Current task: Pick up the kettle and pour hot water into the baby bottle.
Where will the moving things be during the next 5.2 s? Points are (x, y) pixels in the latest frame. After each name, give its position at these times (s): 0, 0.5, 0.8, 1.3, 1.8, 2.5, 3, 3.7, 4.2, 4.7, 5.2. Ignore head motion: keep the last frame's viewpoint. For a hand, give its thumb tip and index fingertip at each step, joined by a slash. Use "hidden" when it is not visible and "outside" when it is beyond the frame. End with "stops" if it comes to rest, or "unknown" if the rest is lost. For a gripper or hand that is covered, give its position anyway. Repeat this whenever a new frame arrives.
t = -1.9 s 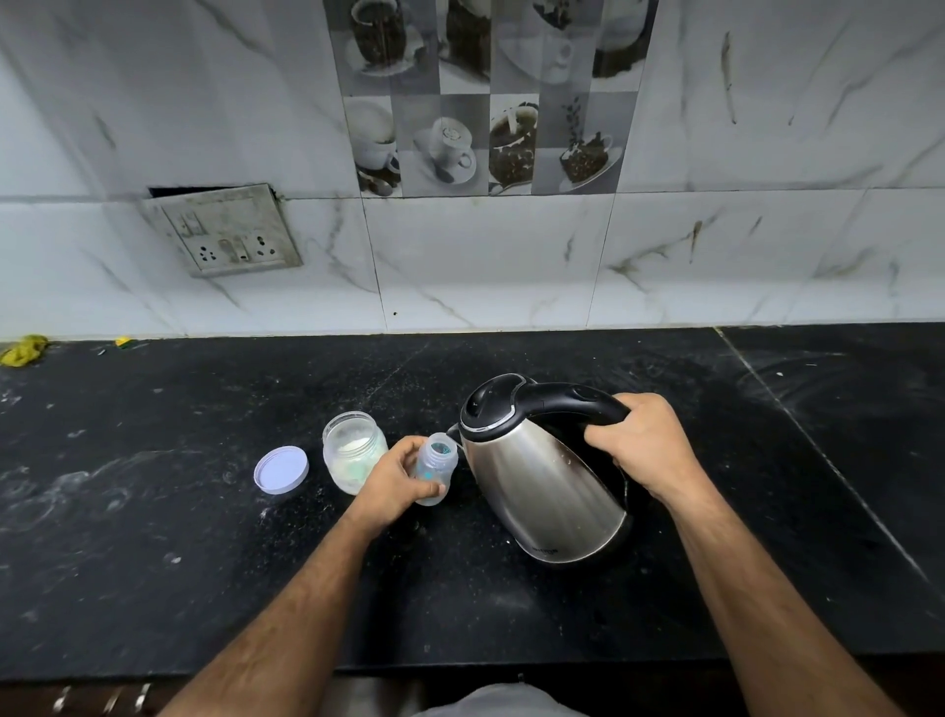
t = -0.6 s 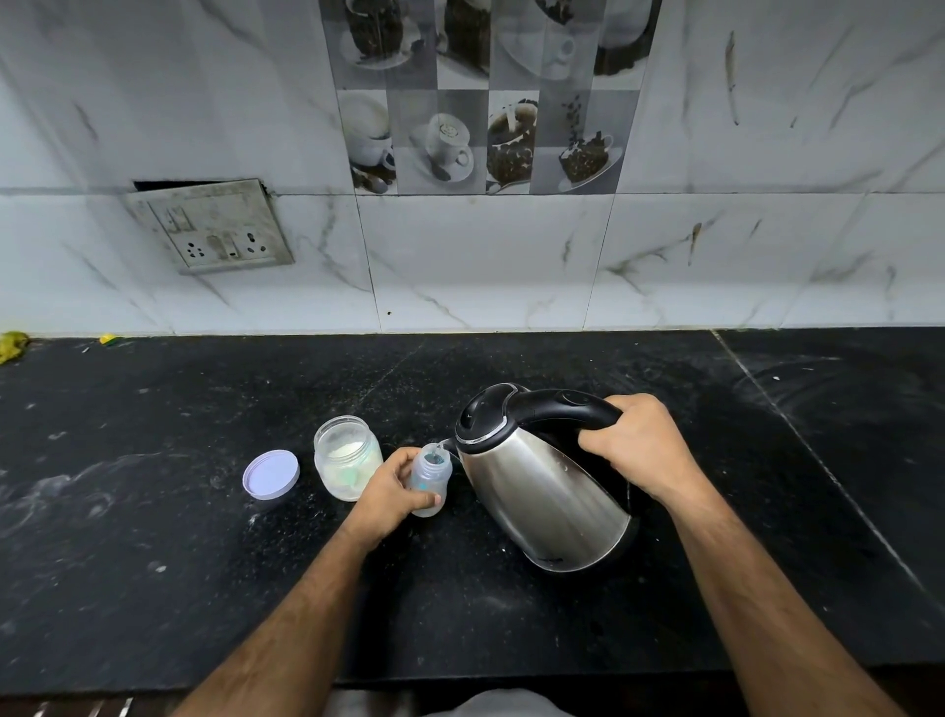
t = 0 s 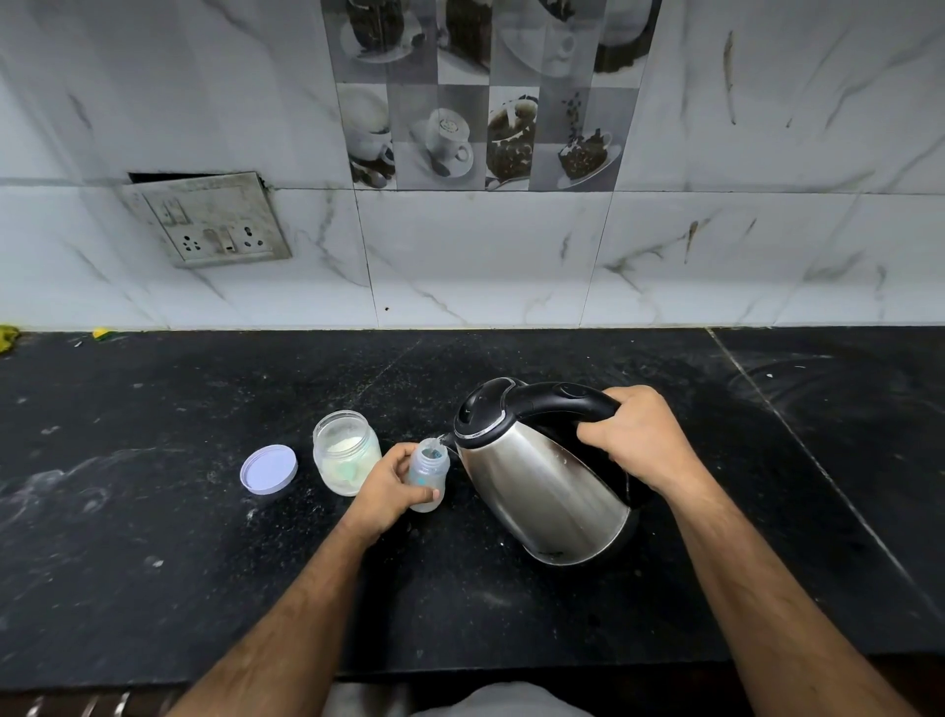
steel electric kettle: (539, 473) (540, 475) (538, 477) (535, 478) (538, 478) (542, 481) (539, 482) (510, 404) (459, 317) (439, 337) (442, 340)
right hand: (583, 433)/(592, 434) (583, 434)/(595, 435) (581, 434)/(594, 437) (581, 435)/(592, 436) (583, 435)/(596, 439) (583, 436)/(601, 438) (587, 441)/(599, 442) (581, 381)/(594, 377) (519, 309)/(531, 310) (481, 324)/(485, 323) (496, 334)/(497, 329)

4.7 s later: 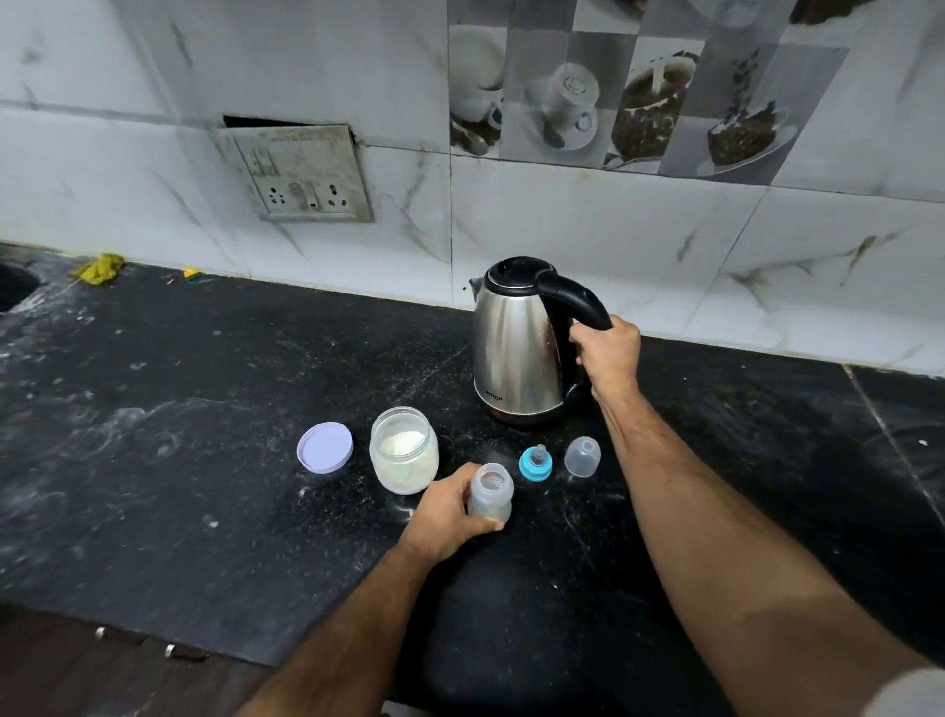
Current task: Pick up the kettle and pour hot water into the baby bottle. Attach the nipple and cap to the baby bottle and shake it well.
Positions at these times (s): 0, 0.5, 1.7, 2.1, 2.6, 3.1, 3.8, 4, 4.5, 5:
patterned baby bottle: (490, 497) (491, 496) (490, 496) (489, 494) (492, 495) (528, 516) stops
nipple with blue screw ring: (536, 463) (536, 463) (536, 463) (535, 460) (549, 474) (542, 491) (530, 494) stops
left hand: (502, 528)/(497, 482) (502, 528)/(497, 481) (503, 531)/(498, 481) (498, 530)/(494, 480) (502, 532)/(497, 482) (537, 553)/(531, 501) stops
right hand: (573, 334)/(579, 335) (586, 345)/(589, 341) (622, 372)/(639, 353) (522, 472)/(546, 443) (536, 483)/(556, 474) (535, 514)/(531, 477) (514, 499)/(546, 483) (498, 499)/(559, 494) (508, 504)/(549, 490) (525, 519)/(533, 487)

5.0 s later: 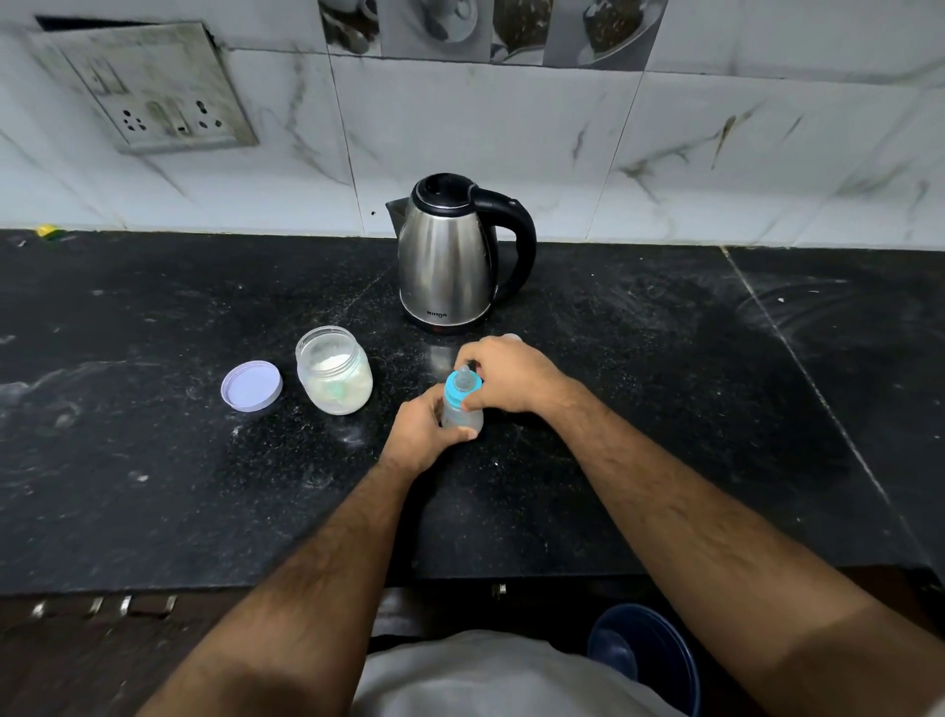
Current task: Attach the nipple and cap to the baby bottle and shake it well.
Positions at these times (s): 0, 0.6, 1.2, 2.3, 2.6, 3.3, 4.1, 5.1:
clear bottle cap: (511, 339) (511, 339) (511, 339) (511, 339) (511, 339) (511, 339) (509, 352) (471, 361)
right hand: (459, 404)/(462, 376) (447, 406)/(470, 380) (448, 404)/(471, 379) (455, 411)/(451, 384) (444, 400)/(463, 376) (444, 400)/(460, 376) (504, 366)/(524, 335) (472, 381)/(471, 340)

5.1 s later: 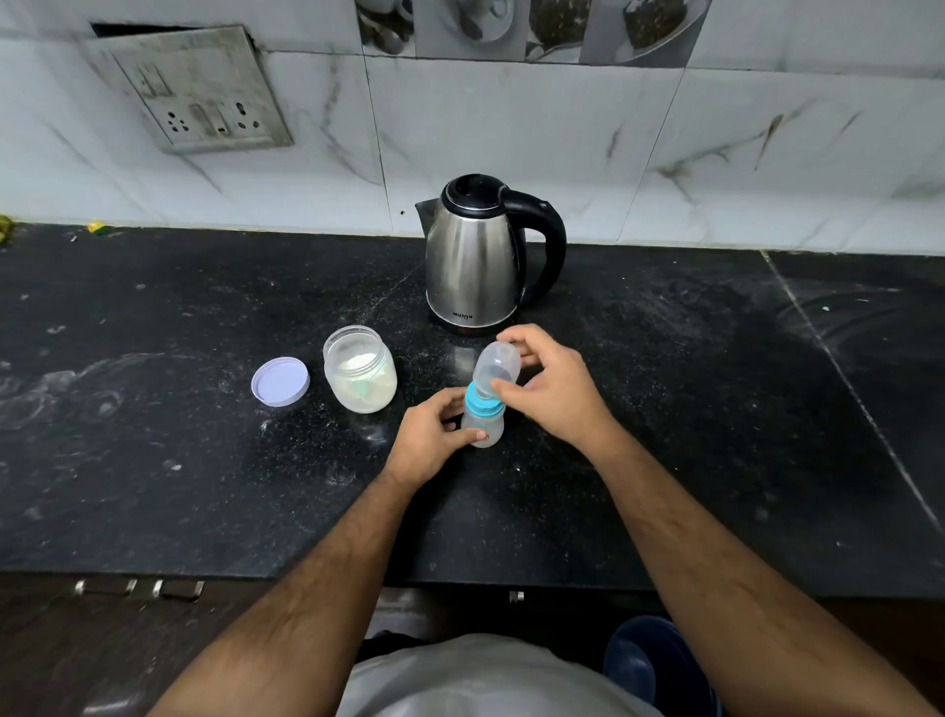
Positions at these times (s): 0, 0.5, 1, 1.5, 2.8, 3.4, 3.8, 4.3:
patterned baby bottle: (483, 426) (479, 426) (478, 425) (481, 427) (526, 419) (548, 411) (524, 456) (548, 417)
nipple with blue screw ring: (484, 399) (486, 398) (484, 399) (485, 397) (561, 359) (603, 358) (554, 384) (597, 354)
clear bottle cap: (496, 367) (486, 386) (485, 386) (485, 386) (570, 341) (620, 345) (565, 366) (613, 338)
left hand: (486, 438)/(477, 393) (485, 438)/(478, 394) (482, 437)/(479, 395) (464, 435)/(454, 399) (438, 490)/(419, 440) stops
right hand: (497, 386)/(497, 344) (485, 411)/(483, 366) (484, 414)/(486, 367) (483, 431)/(510, 355) (538, 384)/(597, 319) (575, 380)/(633, 335) (544, 412)/(594, 341) (572, 383)/(628, 325)

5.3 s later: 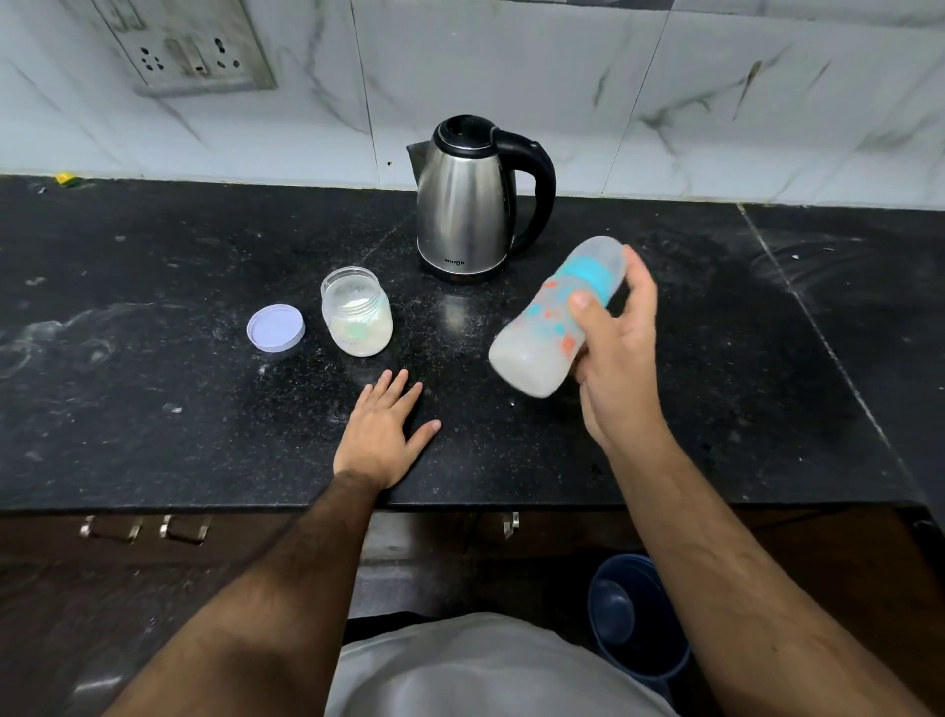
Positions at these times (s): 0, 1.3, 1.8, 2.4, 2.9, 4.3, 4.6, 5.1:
patterned baby bottle: (545, 340) (542, 353) (536, 347) (561, 339) (528, 384) (516, 393) (519, 377) (544, 347)
nipple with blue screw ring: (585, 278) (575, 282) (581, 283) (611, 285) (552, 312) (535, 320) (547, 308) (587, 287)
clear bottle cap: (598, 259) (585, 260) (595, 264) (626, 269) (560, 289) (543, 294) (555, 284) (598, 268)
right hand: (570, 297)/(611, 253) (564, 304)/(600, 254) (561, 303)/(604, 258) (590, 300)/(634, 264) (548, 332)/(581, 275) (529, 343)/(561, 275) (537, 331)/(573, 270) (569, 303)/(612, 259)

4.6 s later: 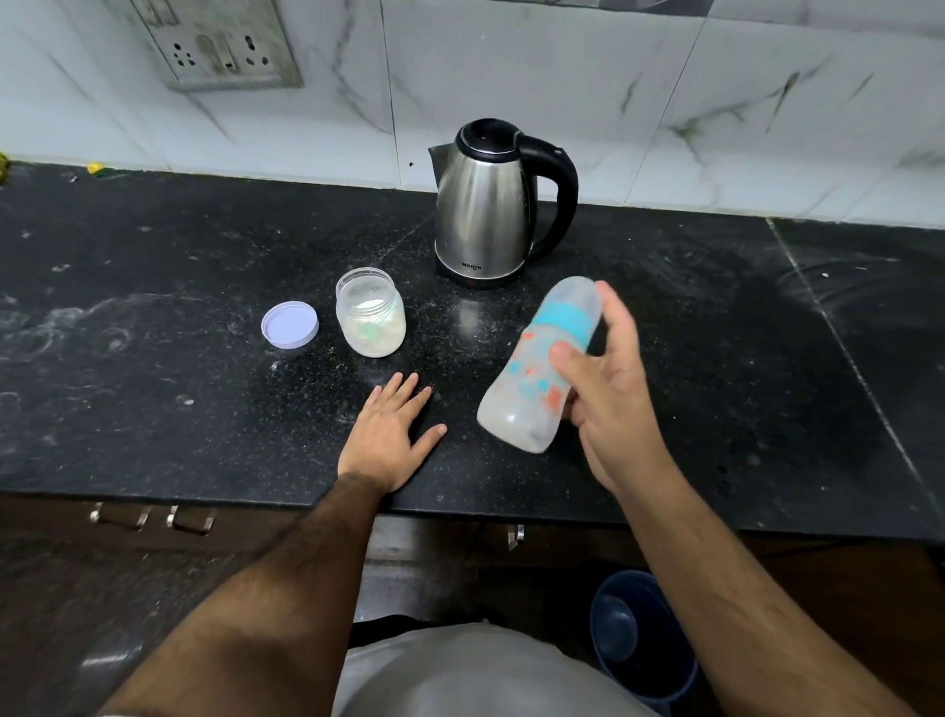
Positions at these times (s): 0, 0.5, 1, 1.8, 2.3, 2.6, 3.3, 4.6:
patterned baby bottle: (530, 390) (558, 361) (533, 374) (531, 390) (564, 351) (550, 381) (561, 385) (532, 405)
nipple with blue screw ring: (563, 321) (605, 301) (577, 310) (560, 317) (615, 290) (584, 310) (595, 313) (560, 332)
clear bottle cap: (573, 297) (618, 282) (590, 289) (567, 293) (631, 272) (595, 287) (610, 289) (570, 306)
right hand: (551, 345)/(592, 283) (586, 317)/(633, 273) (554, 332)/(601, 281) (551, 338)/(588, 274) (593, 308)/(642, 263) (574, 330)/(611, 275) (586, 335)/(628, 276) (550, 353)/(590, 288)

